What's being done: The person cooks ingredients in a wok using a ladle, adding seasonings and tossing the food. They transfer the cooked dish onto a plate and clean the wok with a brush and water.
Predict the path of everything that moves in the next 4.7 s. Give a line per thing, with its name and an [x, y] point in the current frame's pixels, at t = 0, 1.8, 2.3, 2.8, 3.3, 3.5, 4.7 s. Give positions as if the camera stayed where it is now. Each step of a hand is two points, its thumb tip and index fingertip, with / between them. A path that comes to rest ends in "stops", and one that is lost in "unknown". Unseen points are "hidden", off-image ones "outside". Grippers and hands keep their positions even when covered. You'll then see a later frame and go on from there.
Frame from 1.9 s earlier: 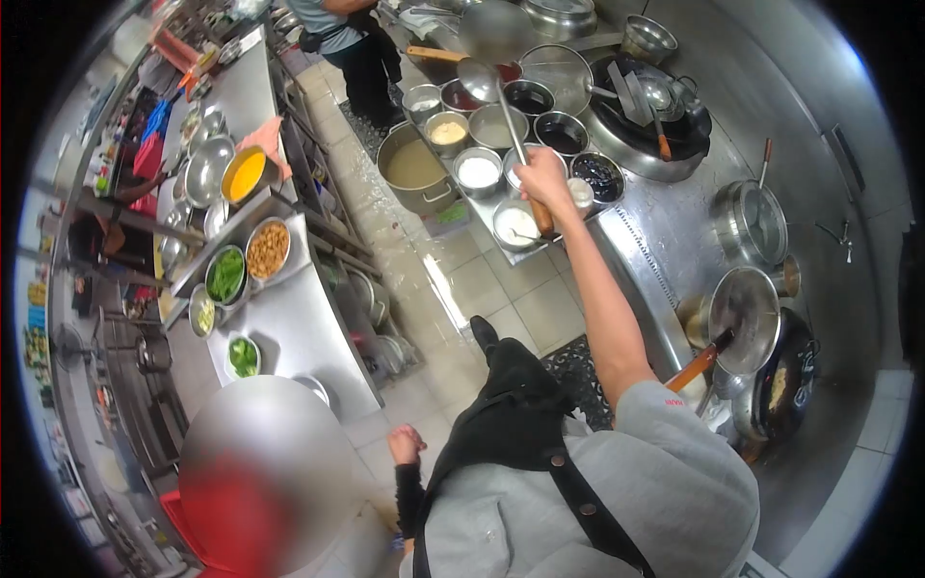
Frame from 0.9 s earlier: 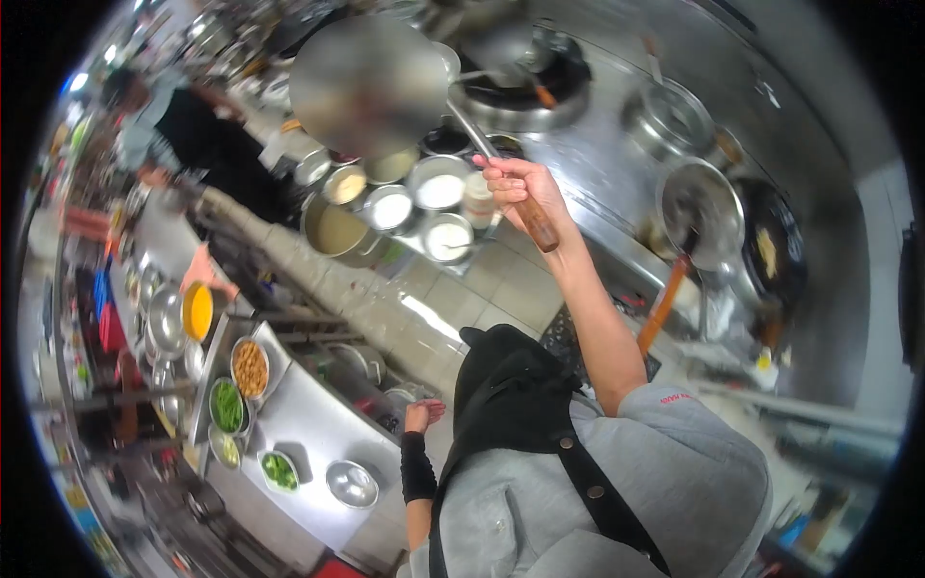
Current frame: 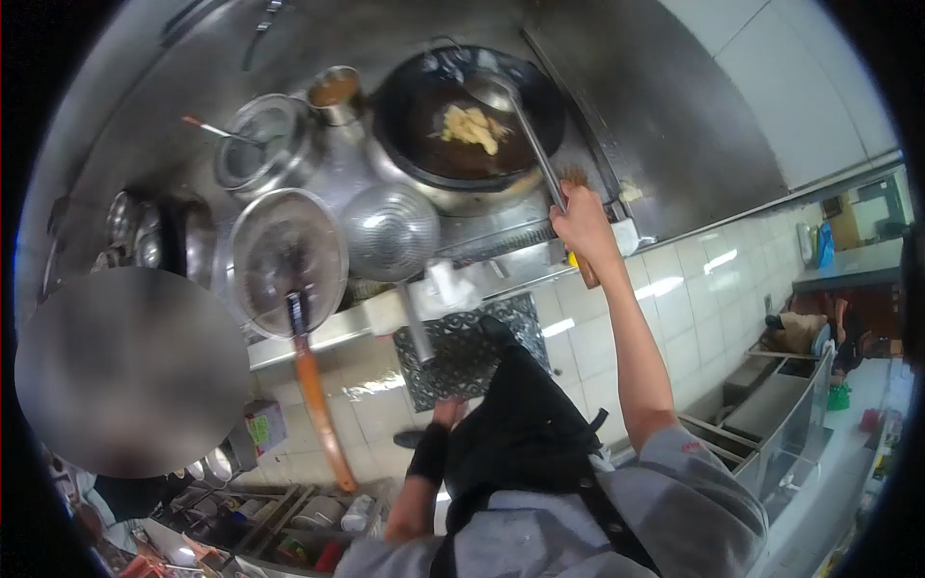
steel ladle with wooden handle: [535, 147] hidden [255, 473] [276, 566] [266, 577] [260, 571] [222, 561]
small metal seasoning spoon: [225, 465] [225, 465] [225, 465] [225, 465] [221, 468] [220, 474] [207, 489]

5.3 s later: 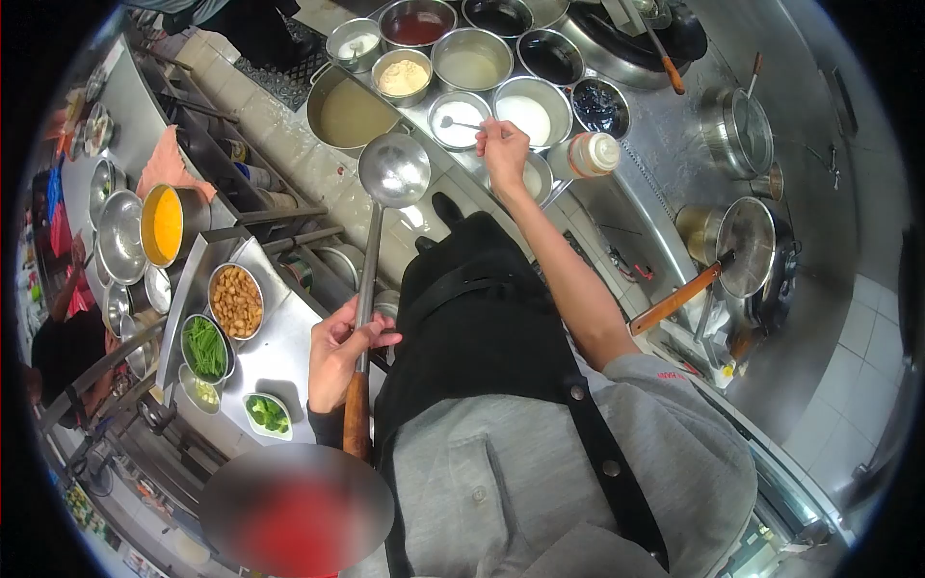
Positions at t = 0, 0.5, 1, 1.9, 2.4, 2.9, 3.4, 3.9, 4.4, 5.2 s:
steel ladle with wooden handle: [370, 272] [361, 234] [343, 206] [324, 170] [304, 160] [313, 156] [633, 262] [782, 357] [781, 336] [783, 343]
small metal seasoning spoon: [462, 124] [448, 118] [398, 68] [349, 27] [355, 31] [447, 23] [649, 268] hidden hidden hidden
left hand: [373, 324]/[382, 299] [358, 288]/[367, 263] [345, 260]/[352, 237] [325, 214]/[331, 197] [311, 183]/[317, 174] [313, 190]/[321, 176] [617, 337]/[600, 289] [805, 474]/[816, 464] [819, 440]/[818, 448] [824, 442]/[821, 441]
right hand: [489, 120]/[480, 127] [485, 120]/[476, 127] [411, 62]/[412, 69] [350, 26]/[356, 30] [378, 19]/[373, 29] [460, 44]/[469, 57] [639, 343]/[623, 342] [763, 364]/[762, 358] [767, 346]/[766, 346] [776, 358]/[774, 352]

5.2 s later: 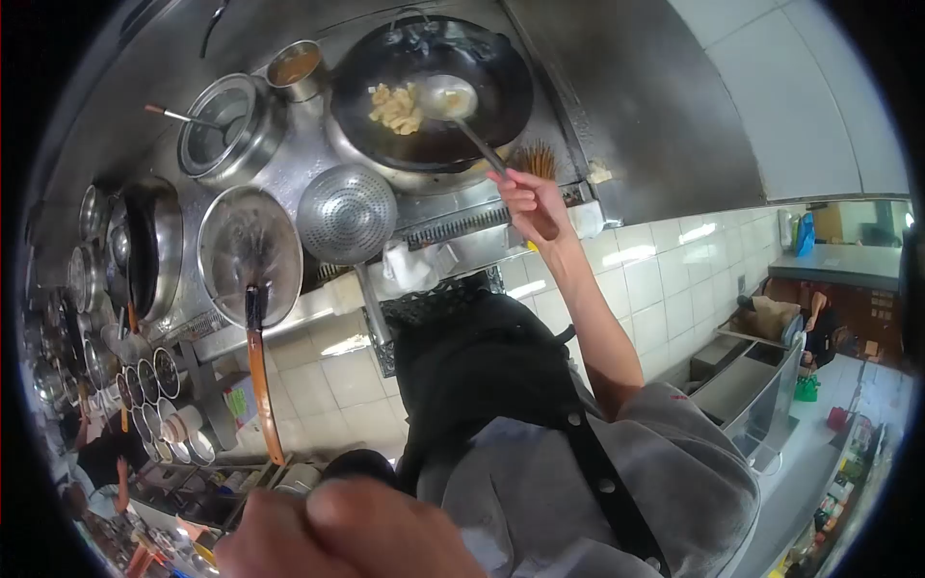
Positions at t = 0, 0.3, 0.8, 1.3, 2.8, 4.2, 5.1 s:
steel ladle with wooden handle: [480, 144] [510, 135] [527, 118] [505, 126] [494, 120] [492, 108] [167, 168]
left hand: outside/[557, 576] [773, 383]/[744, 393] [804, 329]/[795, 342] [734, 225]/[760, 216] [551, 405]/[586, 314] [352, 536]/[321, 503] [183, 469]/[184, 462]
right hand: [511, 171]/[494, 175] [529, 182]/[536, 191] [550, 162]/[553, 169] [543, 145]/[526, 153] [535, 125]/[516, 136] [510, 168]/[514, 160] [202, 185]/[202, 170]

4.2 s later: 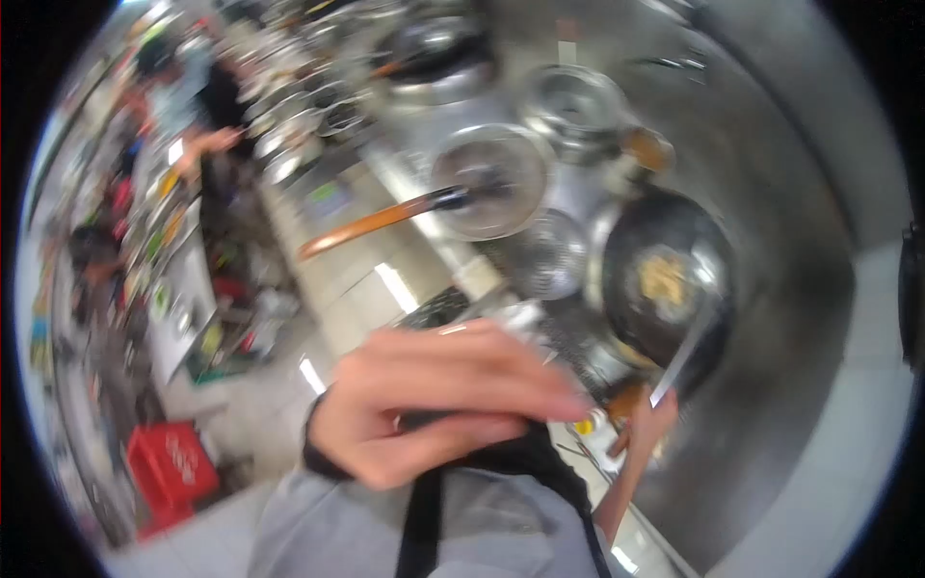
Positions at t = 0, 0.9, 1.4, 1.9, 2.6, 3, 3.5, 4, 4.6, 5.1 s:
steel ladle with wooden handle: [685, 351] [542, 79] [382, 99] [487, 97] [591, 204] [608, 249] [620, 198] [597, 318] [584, 350] [579, 356]
steel pot of white starch slurry: hidden [285, 118] [297, 129] [280, 94] [588, 87] [606, 85] [592, 114] [590, 231] [584, 255] [576, 261]
left hand: [498, 425]/[551, 403] [259, 151]/[266, 151] [283, 142]/[283, 146] [262, 109]/[261, 108] [572, 74]/[570, 70] [595, 77]/[591, 74] [581, 97]/[576, 96] [570, 237]/[564, 234] [565, 267]/[556, 264] [559, 268]/[549, 265]
right hand: [645, 386]/[652, 385] [540, 123]/[552, 117] [380, 141]/[386, 135] [468, 147]/[479, 138] [515, 253]/[534, 253] [528, 289]/[551, 289] [567, 269]/[596, 259] [565, 397]/[591, 372] [565, 408]/[585, 384] [563, 418]/[574, 401]

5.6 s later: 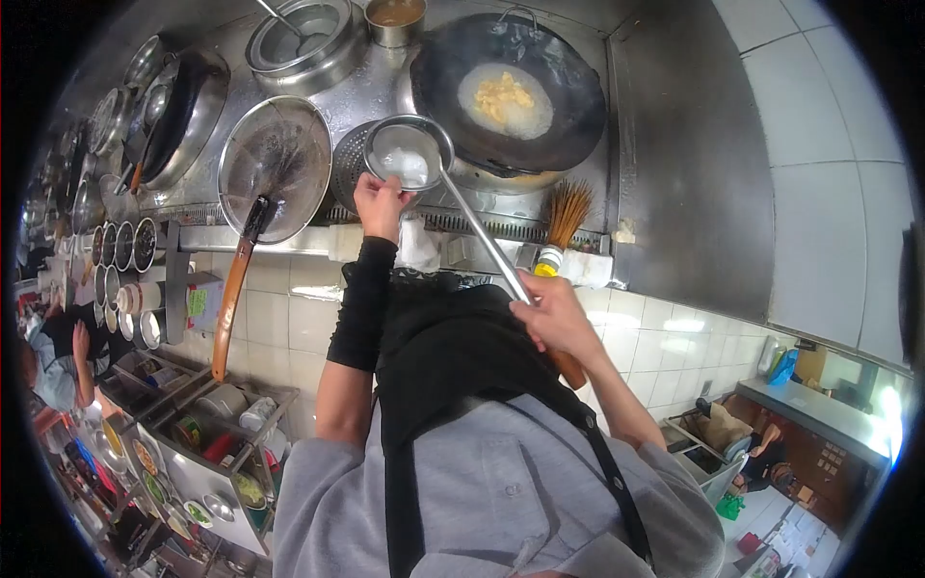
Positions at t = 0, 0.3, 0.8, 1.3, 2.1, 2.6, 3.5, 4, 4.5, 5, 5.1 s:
steel ladle with wooden handle: [481, 234] [481, 241] [485, 246] [527, 211] [520, 122] [514, 122] [502, 144] [549, 146] [575, 126] [602, 172] [611, 195]
steel pot of white starch slurry: [408, 155] [408, 155] [414, 159] [412, 158] [148, 251] [89, 313] [125, 287] stops
white folded cloth: [418, 243] [418, 243] [418, 243] [418, 243] [418, 243] [418, 243] [418, 243] [418, 243] [408, 241] [493, 192] [514, 174]
left hand: [396, 177]/[385, 184] [396, 182]/[384, 189] [398, 179]/[386, 184] [396, 177]/[386, 183] [136, 302]/[137, 306] [90, 338]/[91, 340] [127, 310]/[130, 312] [342, 254]/[333, 228] [403, 234]/[414, 225] [480, 164]/[498, 174] [502, 149]/[520, 162]
right hand: [516, 309]/[512, 278] [516, 316]/[510, 291] [516, 313]/[510, 301] [563, 281]/[543, 263] [531, 165]/[532, 165] [520, 158]/[520, 162] [502, 205]/[506, 203] [551, 199]/[548, 202] [581, 168]/[578, 168] [623, 250]/[619, 228] [636, 265]/[631, 240]

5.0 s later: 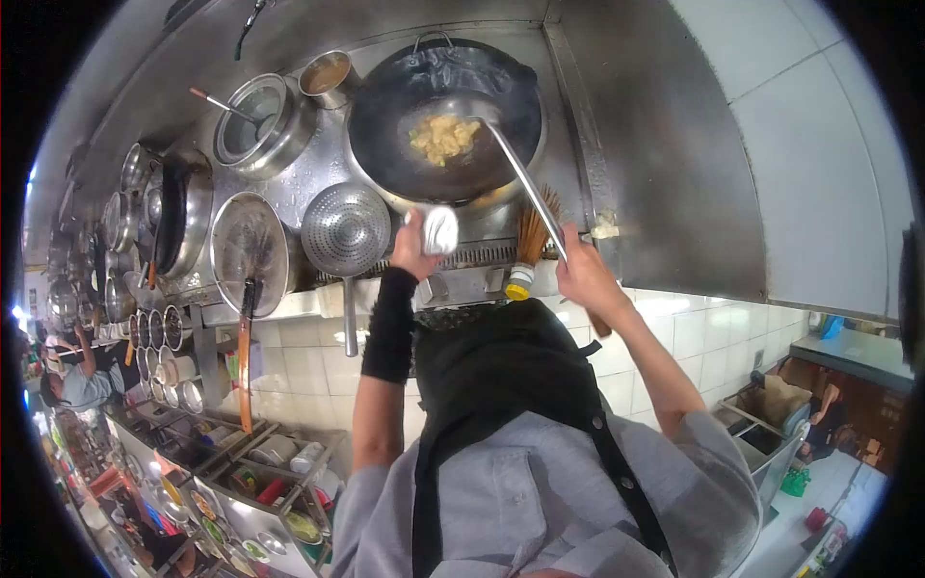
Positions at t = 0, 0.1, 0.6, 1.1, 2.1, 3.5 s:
steel ladle with wooden handle: [526, 182] [537, 205] [497, 187] [506, 200] [528, 233] [531, 188]
white folded cloth: [438, 230] [458, 205] [466, 269] [462, 236] [461, 257] [457, 221]
black wok: [445, 121] [444, 123] [446, 145] [445, 136] [450, 145] [442, 130]
left hand: [414, 208]/[438, 211] [435, 185]/[459, 191] [450, 248]/[463, 246] [450, 225]/[458, 224] [456, 266]/[451, 247] [451, 223]/[452, 223]
right hand: [570, 259]/[561, 235] [583, 274]/[574, 247] [541, 265]/[538, 239] [553, 263]/[546, 235] [589, 298]/[579, 266] [553, 283]/[551, 258]

